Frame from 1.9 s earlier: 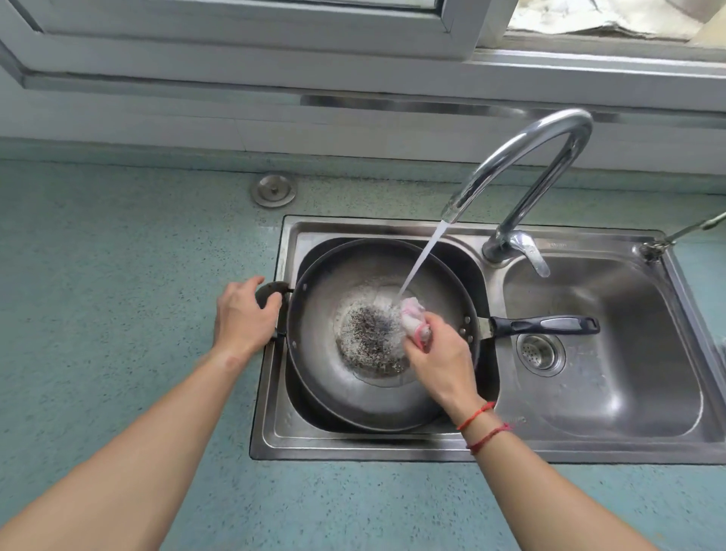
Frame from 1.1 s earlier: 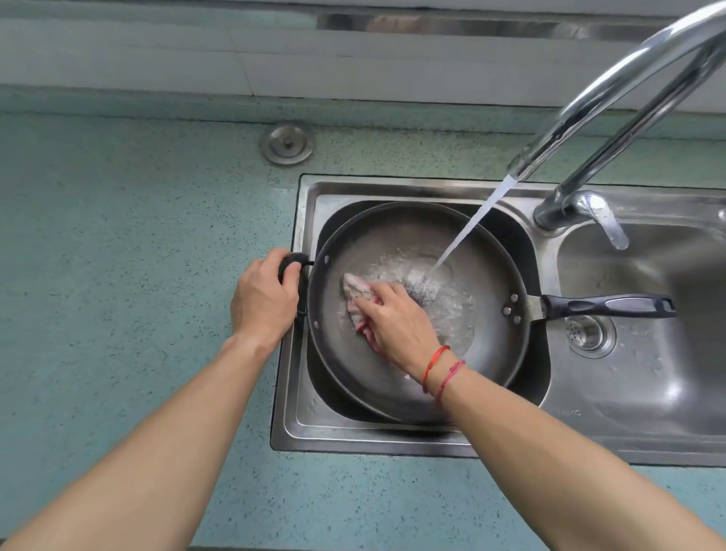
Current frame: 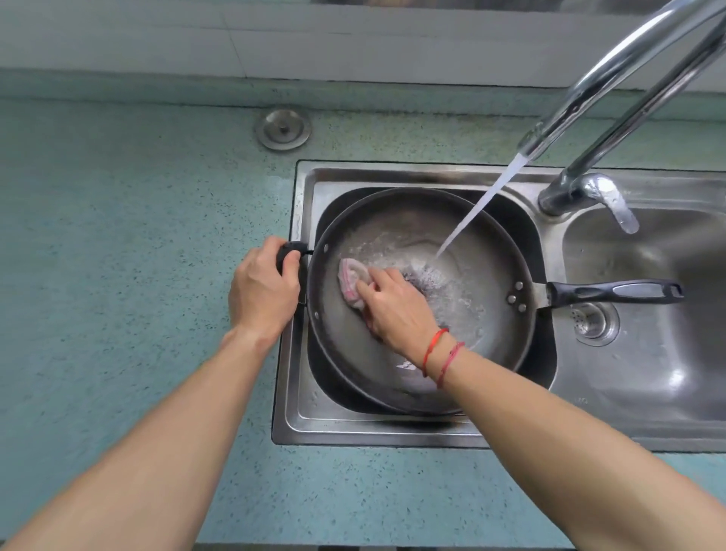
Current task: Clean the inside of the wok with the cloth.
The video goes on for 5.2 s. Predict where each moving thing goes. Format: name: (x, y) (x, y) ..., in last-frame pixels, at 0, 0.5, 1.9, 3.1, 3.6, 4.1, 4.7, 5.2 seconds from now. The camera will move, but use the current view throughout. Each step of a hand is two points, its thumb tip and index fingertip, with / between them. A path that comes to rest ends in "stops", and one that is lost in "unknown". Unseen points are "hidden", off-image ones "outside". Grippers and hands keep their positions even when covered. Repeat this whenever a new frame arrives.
pink and white dishcloth: (355, 284) (448, 307) (393, 351) (379, 321) (403, 320) (425, 329) (399, 270) (394, 348)
right hand: (368, 296)/(365, 285) (462, 317)/(460, 304) (401, 369)/(411, 356) (391, 324)/(394, 323) (413, 315)/(414, 313) (436, 339)/(439, 327) (411, 275)/(415, 267) (412, 358)/(408, 342)

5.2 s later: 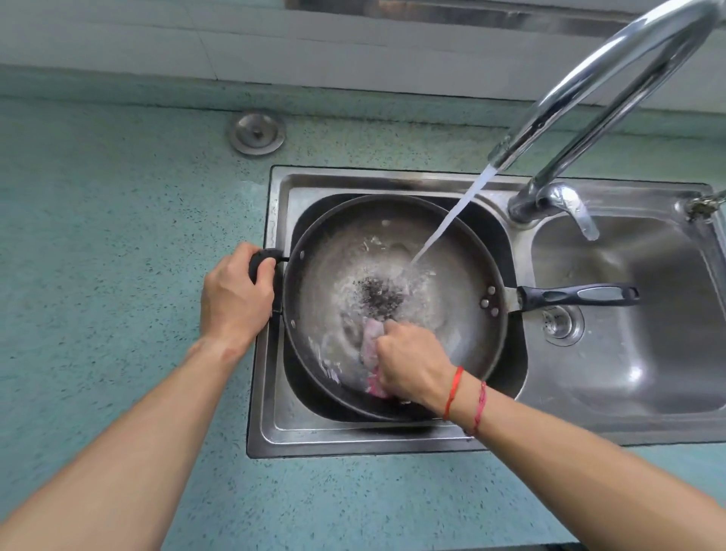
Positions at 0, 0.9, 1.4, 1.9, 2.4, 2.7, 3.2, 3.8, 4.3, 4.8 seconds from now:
pink and white dishcloth: (372, 354) (412, 342) (386, 352) (386, 337) (392, 335) (392, 335) (392, 335) (369, 337) (328, 291) (407, 260)
right hand: (390, 364)/(385, 348) (434, 333)/(427, 324) (402, 347)/(404, 338) (413, 335)/(408, 324) (496, 275)/(554, 220) (505, 280)/(548, 218) (474, 279)/(503, 236) (368, 355)/(367, 338) (332, 301)/(329, 291) (415, 275)/(414, 273)

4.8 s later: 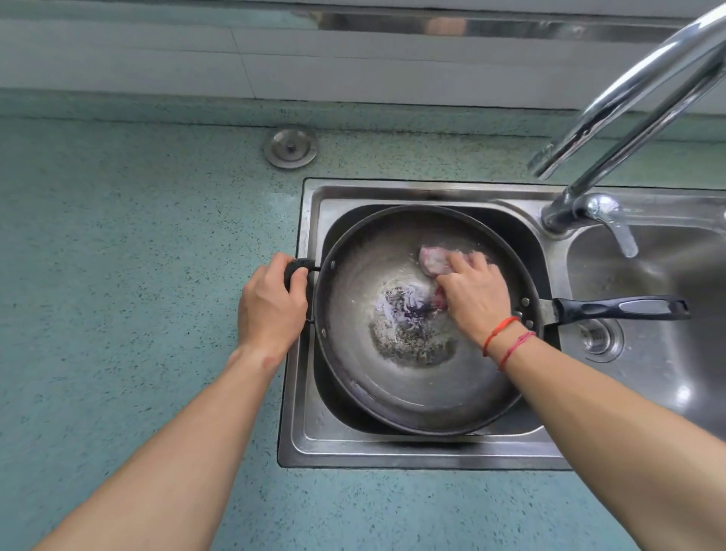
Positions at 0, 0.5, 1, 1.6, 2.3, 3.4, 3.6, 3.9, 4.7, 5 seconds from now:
pink and white dishcloth: (436, 270) (456, 360) (364, 365) (421, 259) (402, 381) (459, 352) (421, 373) (378, 324) (376, 340) (384, 277)
right hand: (444, 286)/(443, 284) (451, 391)/(457, 361) (373, 382)/(367, 379) (428, 280)/(427, 271) (416, 402)/(414, 401) (458, 367)/(465, 344) (420, 395)/(424, 381) (385, 336)/(376, 334) (384, 352)/(377, 353) (386, 293)/(383, 290)

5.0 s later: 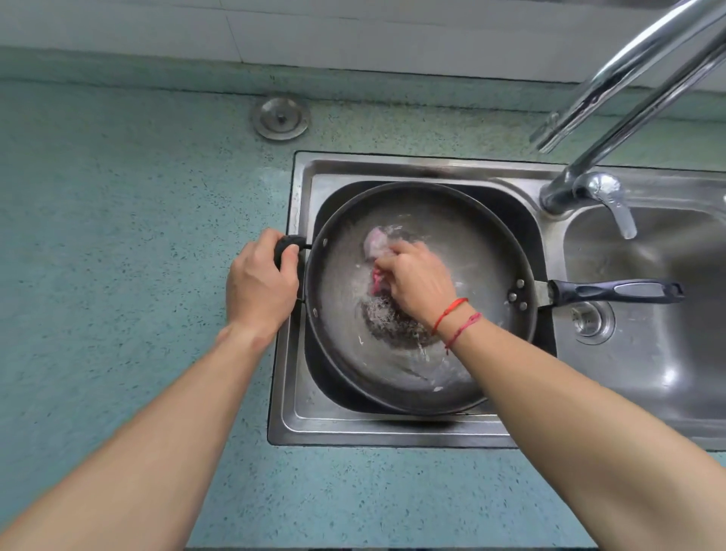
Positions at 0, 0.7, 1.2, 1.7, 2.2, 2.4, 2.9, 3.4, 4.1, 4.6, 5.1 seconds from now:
pink and white dishcloth: (378, 257) (423, 347) (361, 273) (453, 283) (374, 342) (347, 296) (444, 263) (386, 356) (330, 269) (343, 354) (320, 294)
right hand: (380, 273)/(377, 269) (421, 367)/(421, 360) (360, 294)/(358, 285) (463, 296)/(461, 279) (375, 359)/(373, 357) (360, 308)/(348, 308) (439, 290)/(449, 280) (378, 373)/(388, 369) (323, 262)/(338, 247) (339, 359)/(333, 340) (313, 283)/(319, 278)

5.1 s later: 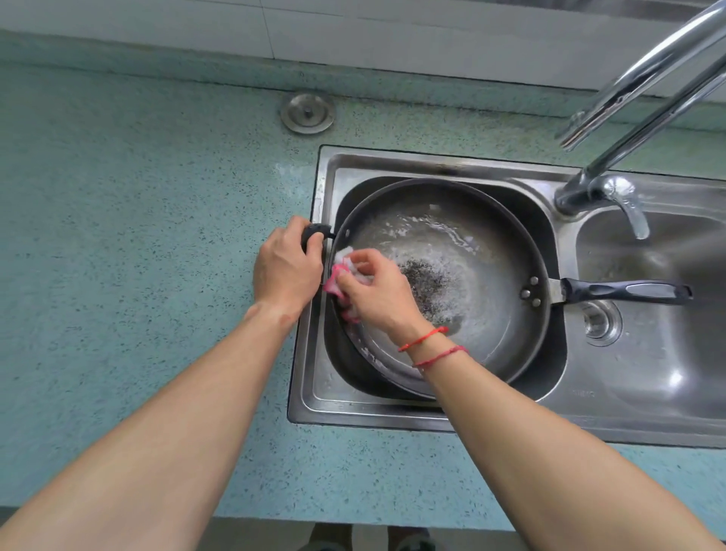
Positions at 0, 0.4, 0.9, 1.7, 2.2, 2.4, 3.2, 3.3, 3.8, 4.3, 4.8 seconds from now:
pink and white dishcloth: (341, 281) (347, 321) (434, 385) (392, 373) (487, 358) (443, 393) (476, 354) (469, 342) (360, 315) (360, 226) (471, 216)
right hand: (335, 270)/(341, 265) (339, 318)/(344, 307) (445, 389)/(433, 386) (388, 367)/(393, 373) (488, 348)/(494, 339) (437, 380)/(445, 382) (480, 341)/(482, 335) (479, 346)/(477, 333) (355, 326)/(355, 304) (358, 236)/(361, 223) (481, 222)/(477, 218)

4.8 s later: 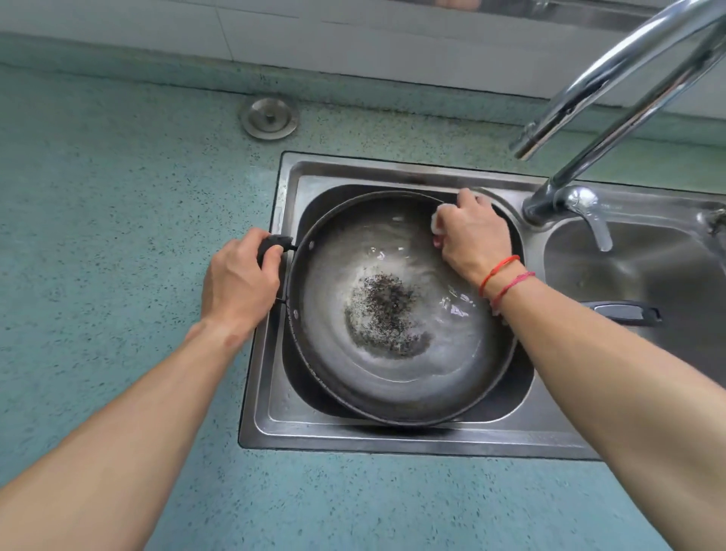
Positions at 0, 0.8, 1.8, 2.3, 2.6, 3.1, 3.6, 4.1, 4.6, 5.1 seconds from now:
pink and white dishcloth: (438, 226) (373, 397) (417, 410) (491, 277) (458, 226) (374, 205) (388, 261) (342, 235) (345, 380) (395, 385)
right hand: (448, 232)/(444, 227) (369, 390)/(362, 393) (412, 410)/(416, 406) (495, 278)/(502, 275) (462, 220)/(470, 225) (380, 219)/(382, 203) (386, 258)/(395, 246) (350, 208)/(359, 214) (343, 378)/(336, 376) (406, 392)/(385, 379)

